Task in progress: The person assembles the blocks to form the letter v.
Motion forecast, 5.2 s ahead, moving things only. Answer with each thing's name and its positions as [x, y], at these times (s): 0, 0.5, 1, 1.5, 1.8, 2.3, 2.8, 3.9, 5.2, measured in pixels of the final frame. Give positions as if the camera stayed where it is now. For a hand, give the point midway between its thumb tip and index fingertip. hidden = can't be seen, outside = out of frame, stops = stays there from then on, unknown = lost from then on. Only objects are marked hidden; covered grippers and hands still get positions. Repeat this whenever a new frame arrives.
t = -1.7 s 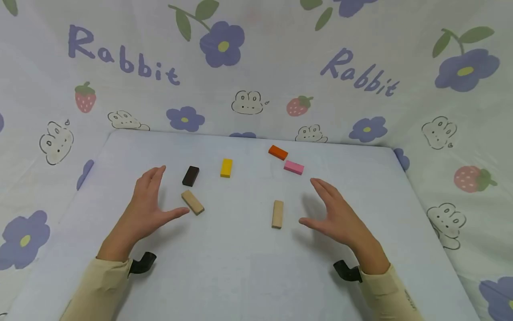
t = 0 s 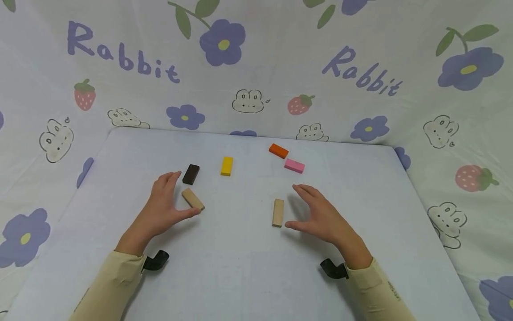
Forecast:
natural wooden block: [193, 200] [193, 200] [193, 200] [193, 200] [193, 200] [193, 200] [193, 201] [200, 205] [221, 213]
left hand: [201, 189] [203, 192] [204, 193] [204, 195] [204, 195] [204, 196] [204, 197] [211, 201] [229, 208]
right hand: [291, 201] [287, 202] [284, 204] [283, 207] [282, 208] [281, 208] [281, 209] [280, 209] [273, 210]

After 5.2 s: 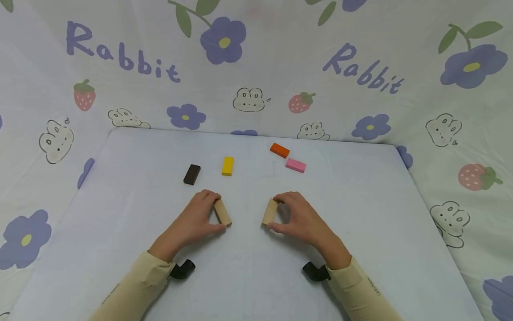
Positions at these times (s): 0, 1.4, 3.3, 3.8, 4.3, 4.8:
natural wooden block: [222, 212] [233, 213] hidden [237, 214] stops
natural wooden block: [269, 212] [259, 215] [255, 215] stops
left hand: [230, 207] [241, 209] unknown
right hand: [274, 209] [264, 212] [260, 211] stops

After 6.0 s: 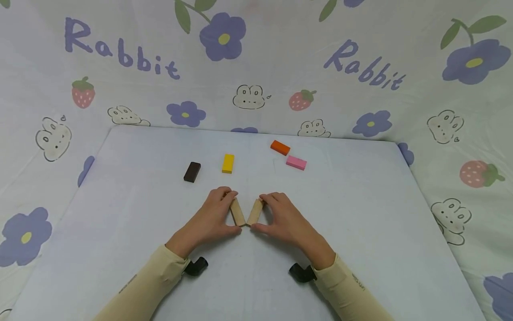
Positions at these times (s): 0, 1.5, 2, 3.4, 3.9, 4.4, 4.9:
left hand: [245, 207] [260, 231] stops
right hand: [261, 207] [281, 198] [281, 198] [296, 176] [300, 167] stops

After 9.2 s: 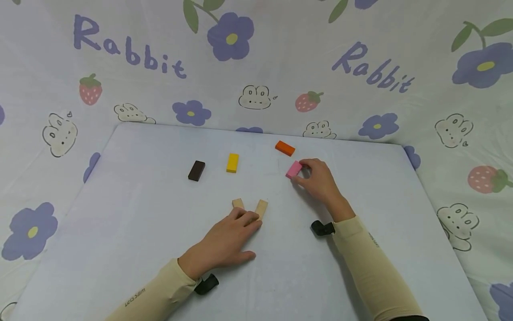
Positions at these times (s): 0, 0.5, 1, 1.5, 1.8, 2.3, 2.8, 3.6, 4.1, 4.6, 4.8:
pink block: [294, 169] [294, 170] [291, 171] [290, 171] [290, 171] [288, 172] [286, 173] [284, 173] [283, 173] stops
right hand: [298, 169] [297, 170] [295, 170] [294, 170] [294, 171] [292, 171] [290, 172] [289, 172] [287, 173] stops

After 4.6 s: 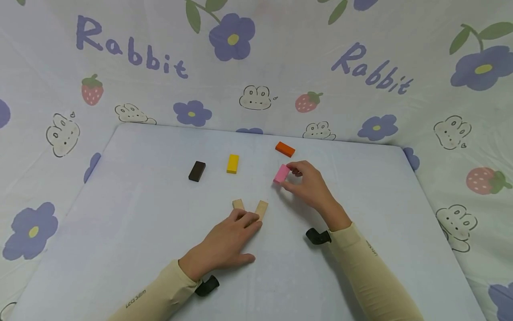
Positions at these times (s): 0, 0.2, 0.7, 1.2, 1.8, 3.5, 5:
pink block: [281, 175] [281, 175] [277, 177] [275, 180] [272, 182] [270, 189] [267, 193]
right hand: [286, 174] [285, 174] [283, 176] [280, 178] [277, 181] [275, 188] [272, 191]

